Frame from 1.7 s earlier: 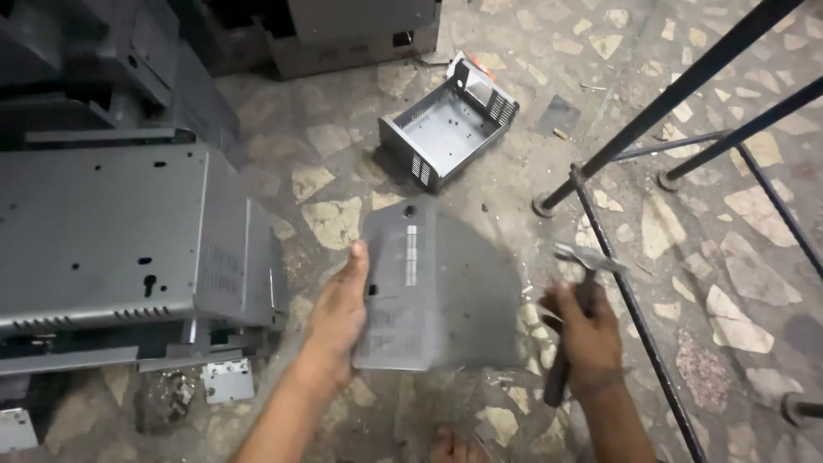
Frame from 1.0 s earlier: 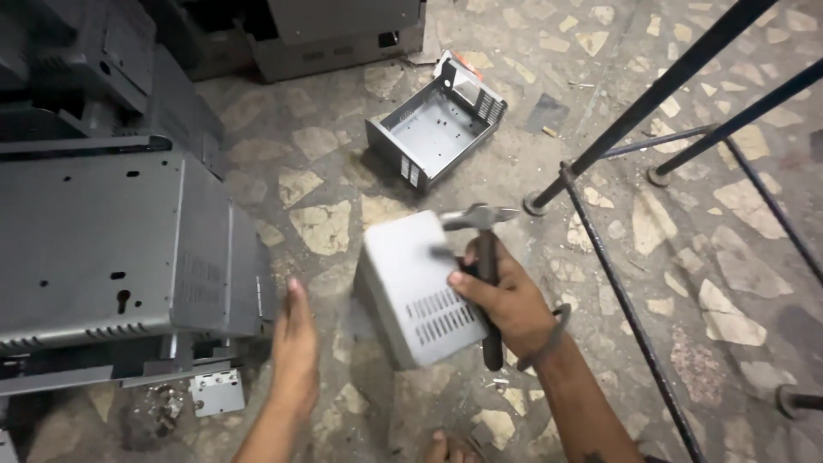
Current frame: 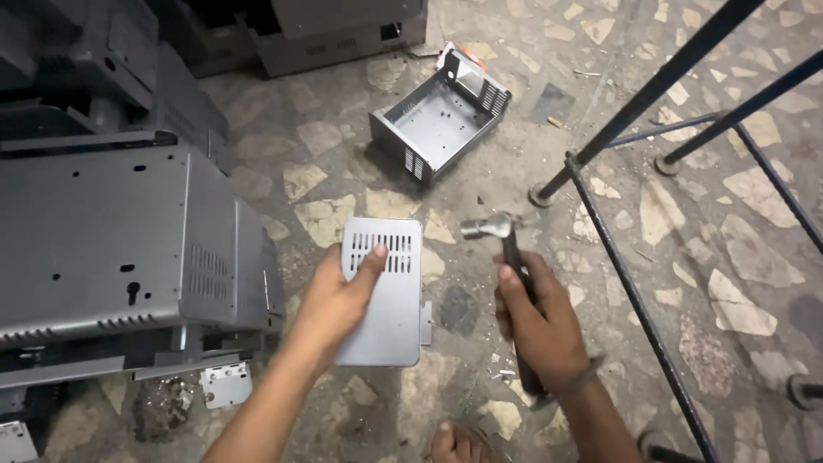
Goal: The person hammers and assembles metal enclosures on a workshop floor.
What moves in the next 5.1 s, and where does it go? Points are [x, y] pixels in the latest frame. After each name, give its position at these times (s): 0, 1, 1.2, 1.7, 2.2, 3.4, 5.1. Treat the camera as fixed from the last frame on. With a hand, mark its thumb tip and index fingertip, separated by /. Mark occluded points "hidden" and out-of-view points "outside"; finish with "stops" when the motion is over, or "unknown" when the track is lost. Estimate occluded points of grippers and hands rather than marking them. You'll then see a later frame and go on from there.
hammer: [514, 283] [478, 202] [465, 218] [493, 221] [505, 140] [495, 288] [574, 315]
grey vented metal enclosure: [383, 291] [381, 280] [375, 283] [377, 279] [380, 282] [398, 263] [399, 254]
left hand: [375, 249]/[370, 252] [369, 239]/[370, 249] [369, 239]/[370, 249] [365, 235]/[363, 243] stops
right hand: [504, 269]/[496, 265] [468, 221]/[466, 199] [473, 223]/[465, 209] [474, 215]/[474, 196] [474, 161]/[478, 142] [488, 276]/[482, 255] [549, 305]/[560, 276]

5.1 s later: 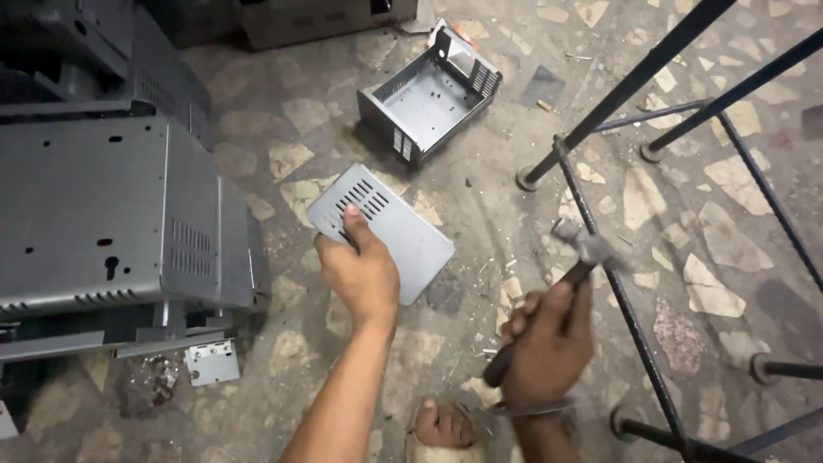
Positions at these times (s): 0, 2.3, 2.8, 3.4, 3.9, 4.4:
hammer: [556, 298] hidden hidden [455, 357] [531, 239] [520, 217]
grey vented metal enclosure: [383, 235] [28, 188] stops
grey vented metal enclosure: [428, 96] [428, 96] [430, 86] [381, 202] [392, 258] [425, 256]
left hand: [351, 211]/[346, 230] [151, 402]/[97, 221] [409, 127]/[412, 113] [415, 235]/[394, 239] [376, 232]/[374, 263] [406, 230]/[400, 261]

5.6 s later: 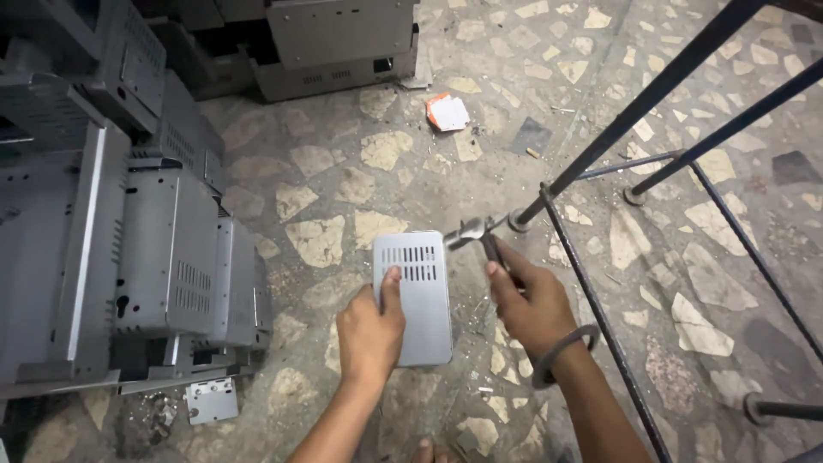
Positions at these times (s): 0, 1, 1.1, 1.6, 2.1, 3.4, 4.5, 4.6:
hammer: [499, 261] [591, 369] [543, 368] [497, 377] [521, 382] [509, 354] [469, 347] [459, 346]
grey vented metal enclosure: [413, 298] [415, 279] [415, 280] [418, 278] [416, 277] [423, 273] [422, 289] [421, 286]
left hand: [400, 270]/[391, 298] [386, 271]/[397, 295] [387, 271]/[398, 294] [389, 271]/[398, 295] [390, 271]/[400, 297] [424, 342]/[428, 326] [390, 239]/[416, 242] [379, 228]/[416, 233]
right hand: [492, 266]/[498, 238] [582, 363]/[578, 351] [543, 369]/[541, 355] [492, 379]/[507, 353] [516, 382]/[516, 368] [508, 342]/[511, 316] [463, 356]/[473, 314] [453, 351]/[465, 312]

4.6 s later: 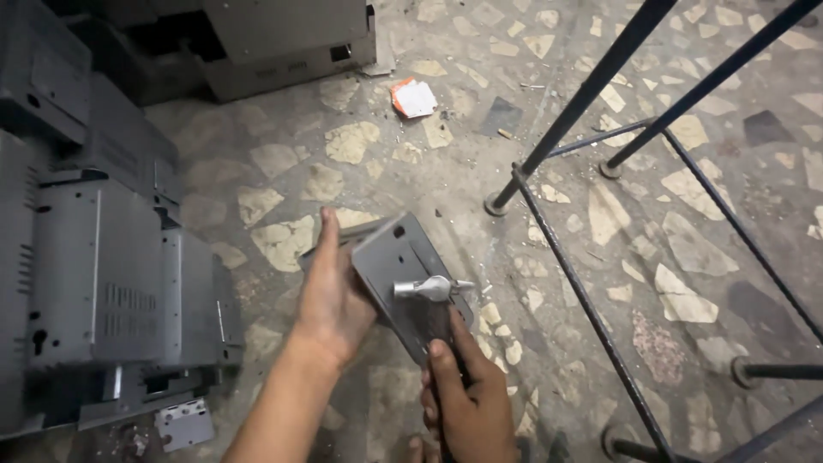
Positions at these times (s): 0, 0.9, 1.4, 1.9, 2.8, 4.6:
hammer: [438, 341] [469, 346] [515, 308] [503, 335] [485, 232] hidden
grey vented metal enclosure: [392, 283] [340, 277] [339, 273] [343, 267] [365, 312] outside
left hand: [341, 225]/[382, 226] [304, 254]/[333, 262] [304, 252]/[325, 263] [304, 249]/[327, 260] [345, 271]/[364, 295] unknown
right hand: [431, 348]/[442, 304] [476, 336]/[475, 318] [496, 301]/[491, 269] [492, 327]/[499, 298] [485, 225]/[479, 186] unknown

